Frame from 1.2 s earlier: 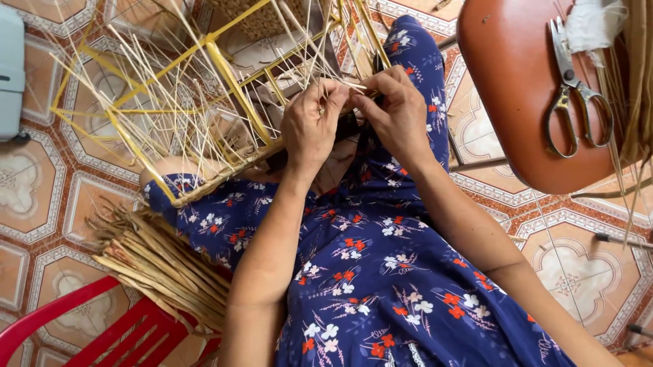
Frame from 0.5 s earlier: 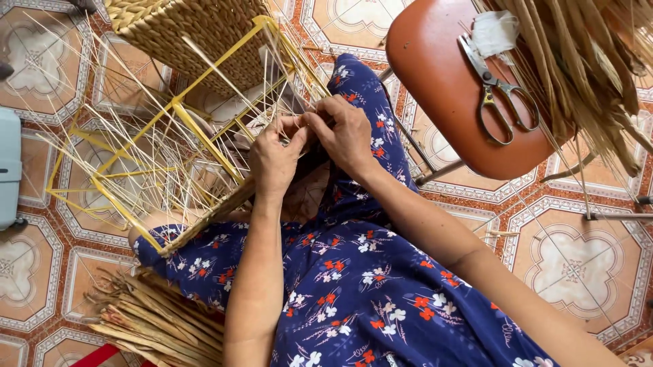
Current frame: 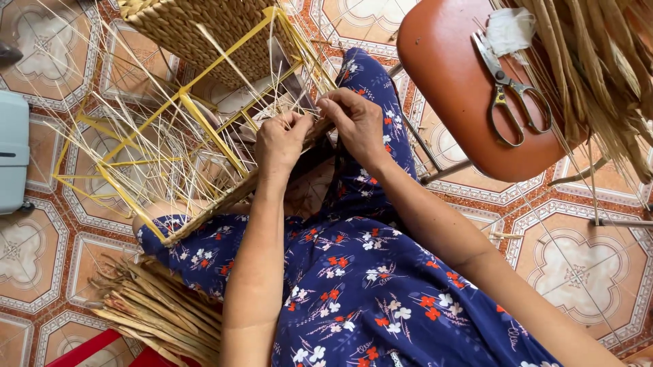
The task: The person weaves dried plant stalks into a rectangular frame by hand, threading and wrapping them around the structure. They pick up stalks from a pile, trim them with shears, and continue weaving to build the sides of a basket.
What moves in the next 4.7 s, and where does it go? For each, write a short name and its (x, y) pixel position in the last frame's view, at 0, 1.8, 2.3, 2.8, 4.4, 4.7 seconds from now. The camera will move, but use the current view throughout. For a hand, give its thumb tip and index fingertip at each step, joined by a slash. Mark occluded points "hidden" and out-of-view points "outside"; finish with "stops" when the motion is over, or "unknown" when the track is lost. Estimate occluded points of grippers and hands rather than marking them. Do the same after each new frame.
metal shears: (505, 84) hidden hidden (471, 99) outside (153, 352)
yellow basket frame with partial weaving: (204, 127) (178, 248) stops
left hand: (308, 115)/(306, 128) outside outside outside unknown

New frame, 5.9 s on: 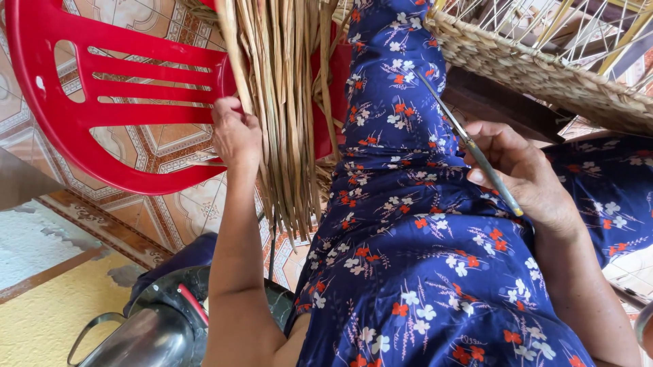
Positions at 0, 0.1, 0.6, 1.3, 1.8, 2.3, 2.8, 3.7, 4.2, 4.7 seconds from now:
metal shears: (469, 145) (467, 144) (468, 148) (469, 149) (459, 100) (473, 80) (497, 93) (592, 130) outside hidden
long tan dried stalk: (237, 66) (245, 64) (261, 52) (279, 12) (222, 5) (303, 7) outside (550, 37) (532, 81) (649, 122)
curled dried stalk scrap: hidden hidden (326, 80) (323, 63) (329, 62) (427, 97) (449, 138) hidden hidden hidden
left hand: (244, 118)/(234, 107) (271, 100)/(259, 90) (262, 94)/(257, 96) (293, 38)/(297, 41) (238, 23)/(248, 14) (321, 33)/(336, 18) outside (481, 83)/(468, 84) (538, 55)/(538, 52) outside
right hand: (471, 176)/(468, 131) (469, 176)/(465, 131) (470, 179)/(465, 137) (462, 182)/(457, 149) (432, 146)/(444, 82) (429, 115)/(447, 71) (457, 117)/(461, 86) (533, 178)/(558, 99) outside unknown

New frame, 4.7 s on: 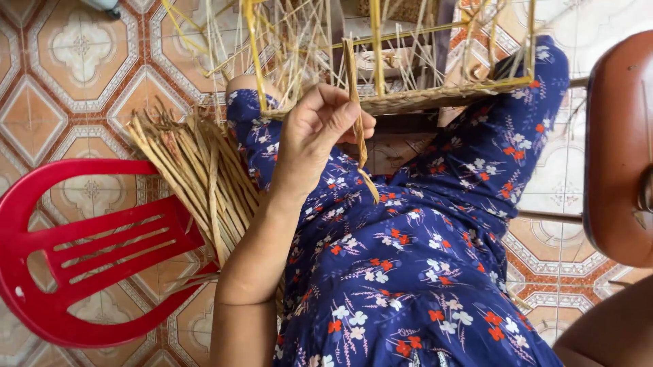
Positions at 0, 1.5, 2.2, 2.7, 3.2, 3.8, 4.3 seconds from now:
yellow basket frame with partial weaving: (377, 51) (377, 51) (377, 51) (377, 51) (357, 63) (343, 72) (343, 71)
long tan dried stalk: (358, 122) (521, 142) (517, 133) (515, 152) (515, 148) (516, 143) (516, 143)
left hand: (352, 109)/(352, 107) (446, 189)/(451, 192) (436, 182)/(439, 186) (434, 200)/(438, 215) (438, 137)/(445, 108) (443, 135)/(446, 120) (449, 125)/(442, 122)

